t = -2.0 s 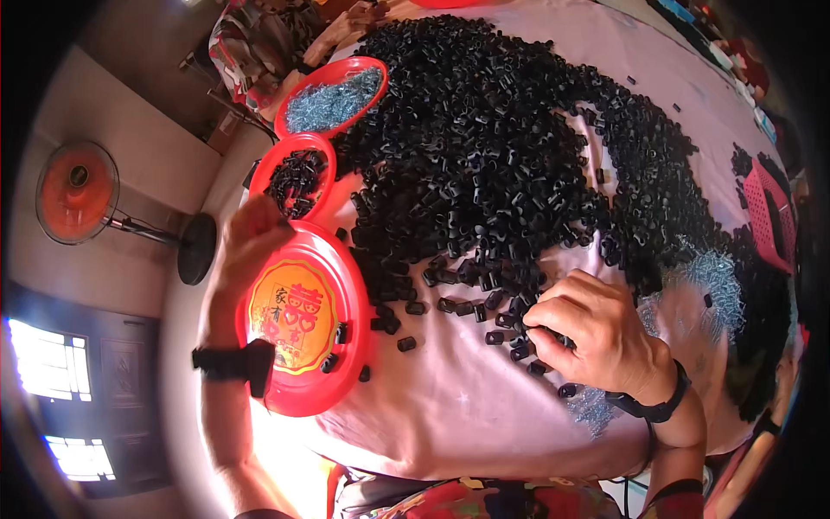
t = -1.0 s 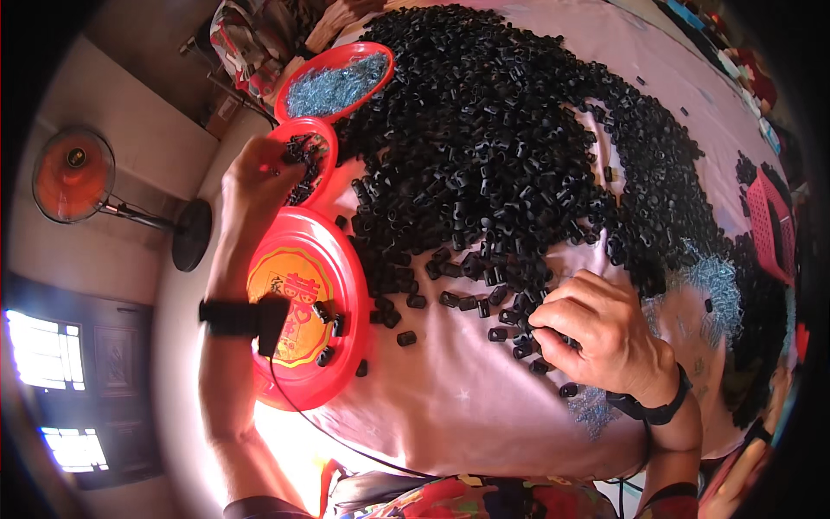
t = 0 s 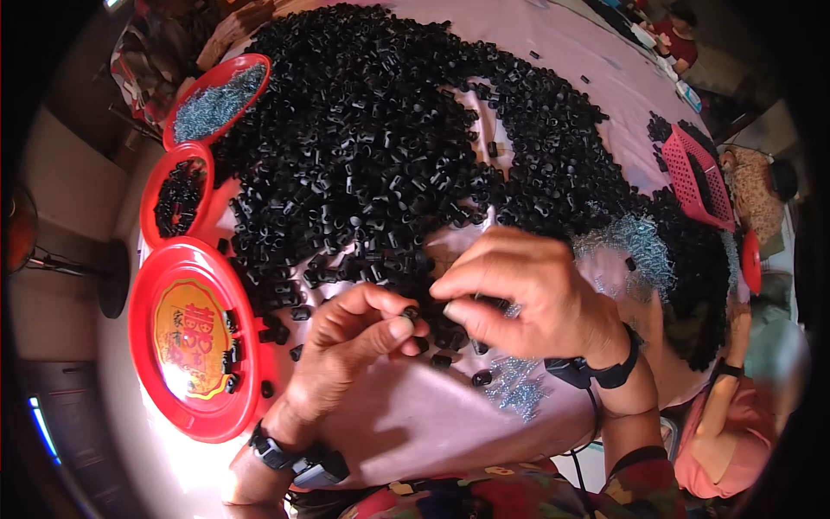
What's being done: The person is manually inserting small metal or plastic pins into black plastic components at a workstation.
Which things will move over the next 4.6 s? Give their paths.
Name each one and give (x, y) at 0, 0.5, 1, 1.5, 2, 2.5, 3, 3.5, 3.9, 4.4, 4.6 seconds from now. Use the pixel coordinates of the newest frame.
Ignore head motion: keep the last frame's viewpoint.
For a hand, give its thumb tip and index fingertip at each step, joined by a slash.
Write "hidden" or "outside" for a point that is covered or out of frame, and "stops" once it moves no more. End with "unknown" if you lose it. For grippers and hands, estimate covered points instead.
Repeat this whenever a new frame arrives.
left hand: (401, 322)/(406, 307) (399, 322)/(403, 308) (404, 322)/(412, 302) (410, 322)/(416, 299) (413, 325)/(417, 300) (413, 327)/(412, 307) (418, 331)/(412, 317) (417, 323)/(413, 309) (414, 323)/(412, 308) (413, 311)/(417, 301) (412, 311)/(418, 303)
right hand: (458, 301)/(448, 288) (470, 271)/(476, 264) (467, 272)/(457, 262) (439, 309)/(426, 298) (437, 314)/(427, 299) (438, 311)/(431, 303) (440, 320)/(447, 318) (433, 308)/(426, 300) (433, 307)/(436, 306) (431, 327)/(414, 299) (431, 330)/(407, 295)

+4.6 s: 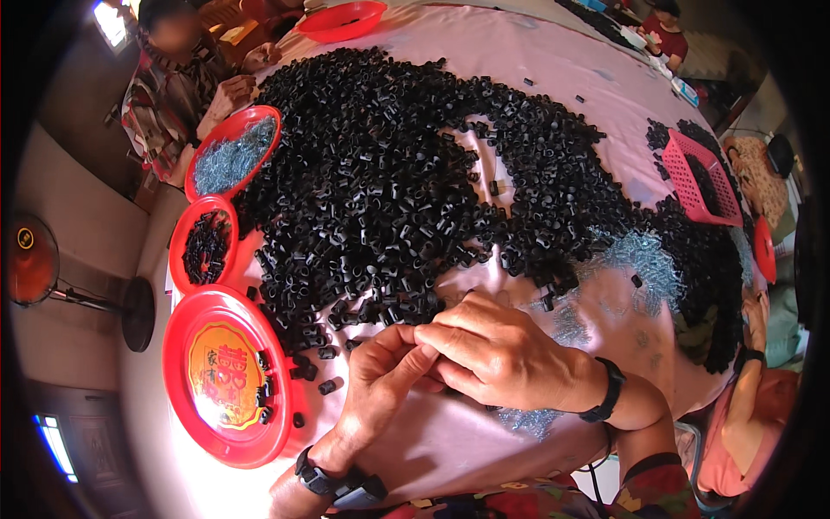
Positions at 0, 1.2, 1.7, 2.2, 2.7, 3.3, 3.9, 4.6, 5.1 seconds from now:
left hand: (427, 345)/(434, 338) (425, 348)/(455, 359) (430, 349)/(455, 362) (425, 346)/(454, 348) (425, 346)/(454, 361) (424, 350)/(448, 343) (429, 354)/(428, 330) (427, 358)/(427, 337) (432, 366)/(428, 351)
right hand: (446, 362)/(421, 333) (444, 357)/(427, 320) (445, 358)/(429, 323) (440, 361)/(418, 323) (442, 363)/(432, 334) (442, 349)/(426, 325) (447, 334)/(435, 321) (450, 340)/(440, 333) (453, 349)/(457, 347)

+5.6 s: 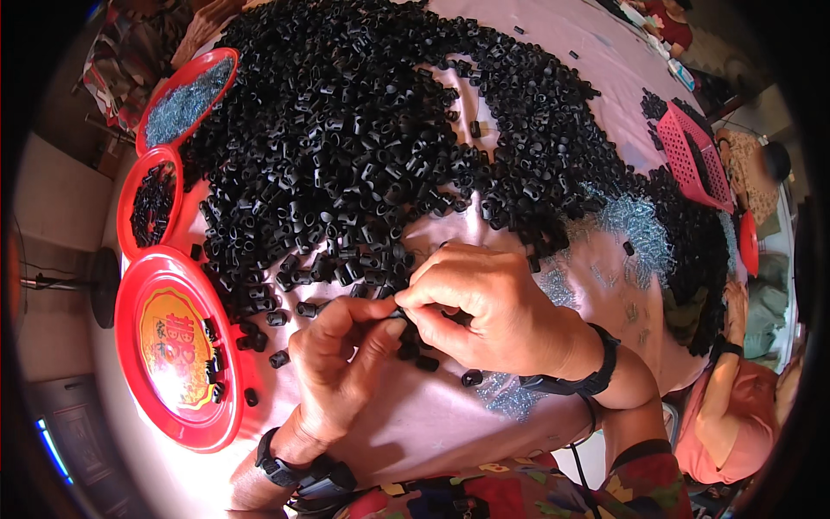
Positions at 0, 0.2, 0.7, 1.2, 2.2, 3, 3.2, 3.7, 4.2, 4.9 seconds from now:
small black plastic cap: (398, 314) (394, 307) (396, 308) (405, 313) (379, 297) (139, 304) stops
left hand: (397, 328)/(390, 311) (390, 314)/(393, 297) (384, 309)/(402, 295) (379, 308)/(416, 313) (358, 306)/(393, 310) (275, 365)/(288, 339) (445, 405)/(463, 365) (383, 339)/(391, 313) (411, 303)/(425, 272) (426, 317)/(435, 299)
right hand: (420, 310)/(423, 308) (411, 310)/(393, 292) (401, 331)/(384, 288) (409, 323)/(394, 281) (403, 327)/(391, 265) (496, 269)/(507, 275) (496, 273)/(501, 274) (507, 300)/(509, 293) (499, 290)/(500, 290) (487, 293)/(486, 288)

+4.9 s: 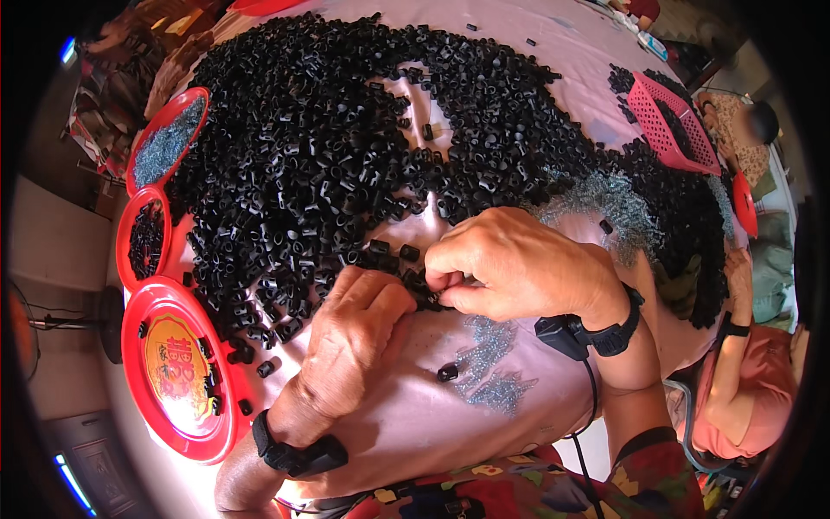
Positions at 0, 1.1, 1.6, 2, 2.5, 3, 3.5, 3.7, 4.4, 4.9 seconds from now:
small black plastic cap: hidden (387, 318) (379, 315) (358, 298) (372, 307) (372, 310) (373, 314) (375, 314) (384, 321) (379, 307)
left hand: (401, 320)/(406, 301) (373, 324)/(385, 299) (360, 318)/(380, 302) (341, 306)/(357, 288) (360, 315)/(373, 295) (365, 319)/(374, 296) (372, 326)/(375, 299) (375, 328)/(379, 302) (387, 332)/(384, 313) (378, 317)/(378, 295)
right hand: (453, 289)/(452, 284) (409, 317)/(434, 310) (404, 316)/(394, 302) (418, 317)/(415, 306) (404, 297)/(386, 285) (394, 307)/(374, 294) (397, 304)/(392, 302) (399, 307)/(397, 305) (404, 315)/(407, 310) (396, 298)/(383, 286)

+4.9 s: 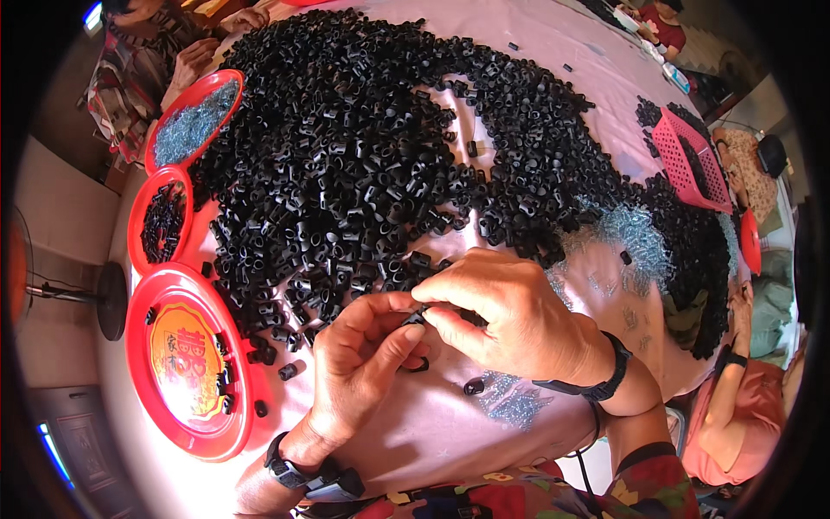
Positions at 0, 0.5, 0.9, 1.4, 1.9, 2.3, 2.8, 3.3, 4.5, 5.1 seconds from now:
small black plastic cap: (415, 318) (416, 320) (417, 322) (422, 316) (425, 314) (407, 323) (157, 323) hidden (177, 338) (177, 338)
left hand: (413, 328)/(412, 305) (406, 320)/(417, 308) (401, 321)/(419, 316) (401, 320)/(431, 317) (395, 315)/(429, 314) (384, 320)/(409, 319) (152, 339)/(165, 311) (215, 359)/(221, 327) (410, 347)/(423, 329) (427, 294)/(451, 268)
right hand: (434, 311)/(425, 299) (422, 334)/(400, 300) (421, 342)/(401, 295) (425, 326)/(418, 288) (425, 330)/(416, 286) (433, 348)/(421, 307) (463, 369)/(476, 362) (476, 287)/(486, 291) (534, 265)/(541, 260) (505, 270)/(506, 263)

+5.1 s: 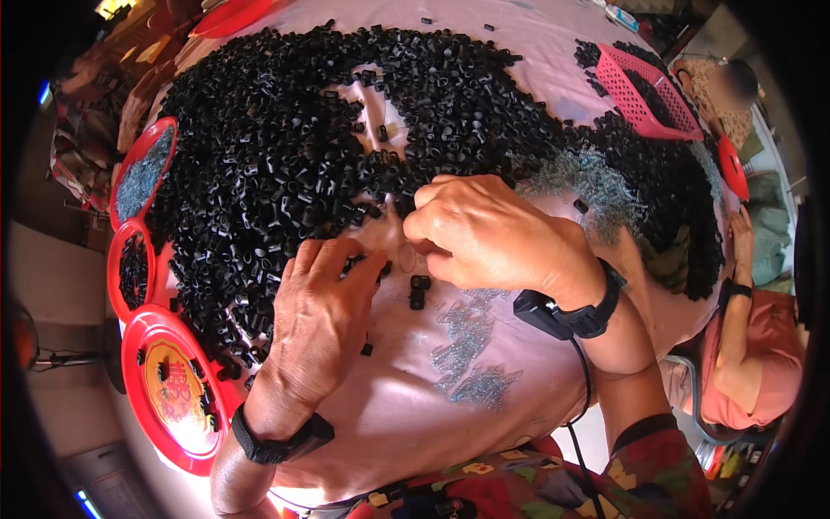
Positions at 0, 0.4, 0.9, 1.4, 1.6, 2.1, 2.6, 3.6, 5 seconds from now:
small black plastic cap: hidden (364, 289) (362, 305) (351, 310) (351, 312) (353, 307) (353, 302) (350, 306) (359, 316)
left hand: (361, 288)/(377, 258) (351, 301)/(362, 278) (360, 318)/(357, 285) (355, 324)/(350, 298) (357, 324)/(353, 295) (347, 317)/(342, 293) (354, 324)/(354, 289) (353, 319)/(350, 291) (359, 330)/(356, 312)
right hand: (434, 248)/(435, 240) (420, 258)/(421, 252) (381, 285)/(384, 281) (370, 303)/(360, 297) (375, 306)/(339, 296) (408, 276)/(404, 268) (361, 307)/(346, 289) (373, 297)/(354, 289) (374, 310)/(381, 304)

